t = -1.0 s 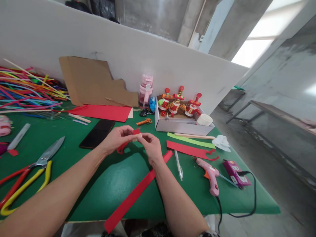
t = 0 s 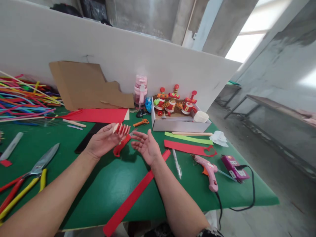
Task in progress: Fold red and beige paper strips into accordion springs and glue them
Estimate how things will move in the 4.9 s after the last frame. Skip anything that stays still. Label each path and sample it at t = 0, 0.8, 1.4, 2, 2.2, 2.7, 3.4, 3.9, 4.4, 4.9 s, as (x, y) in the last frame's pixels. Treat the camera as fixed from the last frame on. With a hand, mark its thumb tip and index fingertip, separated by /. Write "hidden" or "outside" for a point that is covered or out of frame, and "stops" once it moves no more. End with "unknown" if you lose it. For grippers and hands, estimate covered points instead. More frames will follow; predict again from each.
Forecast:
red and beige folded paper spring: (121, 130) (127, 139) (131, 137) (129, 136) (129, 136) (127, 130) (134, 148) (135, 136) stops
left hand: (116, 128)/(117, 128) (129, 144)/(131, 121) (129, 141)/(130, 126) (127, 139)/(130, 132) (127, 139)/(130, 132) (127, 133)/(126, 125) (126, 146)/(135, 131) (131, 139)/(131, 132) stops
right hand: (149, 128)/(135, 132) (133, 134)/(130, 138) (137, 131)/(136, 138) (137, 131)/(138, 138) (136, 131)/(137, 138) (139, 130)/(131, 136) (130, 139)/(131, 142) (147, 125)/(139, 132) (136, 136)/(138, 134) (137, 136)/(139, 133)

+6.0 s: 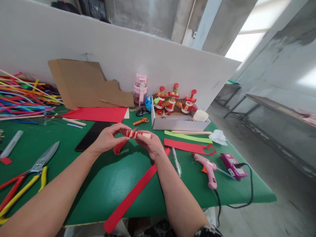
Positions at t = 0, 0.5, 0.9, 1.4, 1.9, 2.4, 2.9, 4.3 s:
red and beige folded paper spring: (135, 134) (129, 123) (139, 131) (143, 130) (142, 130) (136, 134) (129, 133) (136, 136)
left hand: (130, 136)/(130, 130) (126, 127)/(121, 123) (135, 135)/(131, 132) (137, 136)/(134, 131) (131, 130)/(129, 126) (137, 136)/(133, 131) (130, 133)/(129, 125) (132, 132)/(134, 132)
right hand: (137, 134)/(139, 132) (146, 126)/(143, 130) (135, 132)/(136, 132) (141, 129)/(143, 130) (139, 131)/(140, 132) (133, 139)/(138, 139) (142, 126)/(139, 134) (138, 134)/(138, 136)

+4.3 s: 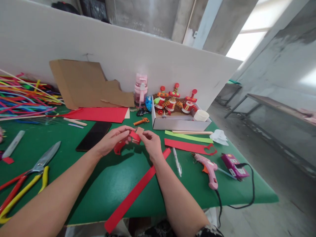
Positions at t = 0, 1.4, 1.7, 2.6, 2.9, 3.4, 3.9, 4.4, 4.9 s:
left hand: (132, 132)/(135, 132) (135, 137)/(134, 136) (134, 132)/(131, 132) (134, 134)/(130, 136) (134, 133)/(131, 136) (136, 136)/(133, 136) (137, 137)/(134, 137) (134, 137)/(135, 137) (130, 137)/(137, 137)

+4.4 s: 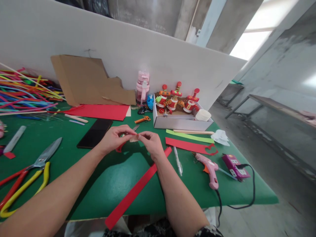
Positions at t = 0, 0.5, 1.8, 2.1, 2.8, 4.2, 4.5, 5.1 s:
red and beige folded paper spring: (134, 137) (136, 139) (136, 130) (136, 131) (137, 135) (139, 130) (139, 128) (139, 127)
left hand: (135, 135)/(136, 135) (131, 135)/(139, 135) (138, 130)/(135, 131) (138, 131)/(135, 132) (139, 131)/(136, 133) (133, 129)/(137, 129) (135, 128)/(134, 132) (138, 131)/(136, 132)
right hand: (137, 135)/(136, 137) (139, 132)/(139, 136) (137, 133)/(136, 135) (136, 133)/(136, 137) (139, 131)/(136, 137) (142, 130)/(141, 133) stops

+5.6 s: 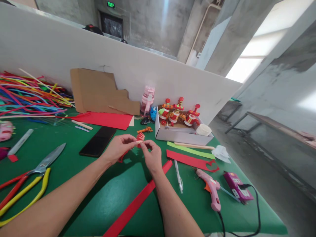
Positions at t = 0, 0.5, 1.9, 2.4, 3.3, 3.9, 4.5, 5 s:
right hand: (142, 142)/(140, 146) (142, 144)/(141, 144) (143, 141)/(143, 141) (145, 140)/(144, 142) (139, 142)/(142, 145) (144, 140)/(144, 143) (149, 138)/(147, 142) (210, 190)/(216, 194)

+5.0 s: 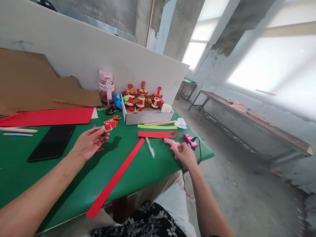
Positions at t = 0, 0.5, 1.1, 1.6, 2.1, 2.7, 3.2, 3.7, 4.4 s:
red and beige folded paper spring: (110, 125) (110, 127) (113, 126) (111, 127) (114, 133) (112, 131) (113, 132) (110, 133) (110, 135)
pink hot glue gun: (173, 145) (176, 141) (137, 128) (131, 131) (140, 129) (142, 130) (141, 131) (135, 133) (127, 136)
left hand: (107, 126)/(104, 128) (109, 128)/(105, 129) (112, 129)/(108, 129) (107, 128)/(107, 128) (109, 128)/(108, 127) (109, 132)/(108, 126) (111, 129)/(108, 129) (114, 131)/(110, 131) (113, 133)/(113, 132)
right hand: (173, 147)/(177, 148) (177, 144)/(177, 147) (134, 132)/(133, 136) (128, 137)/(126, 135) (138, 132)/(135, 138) stops

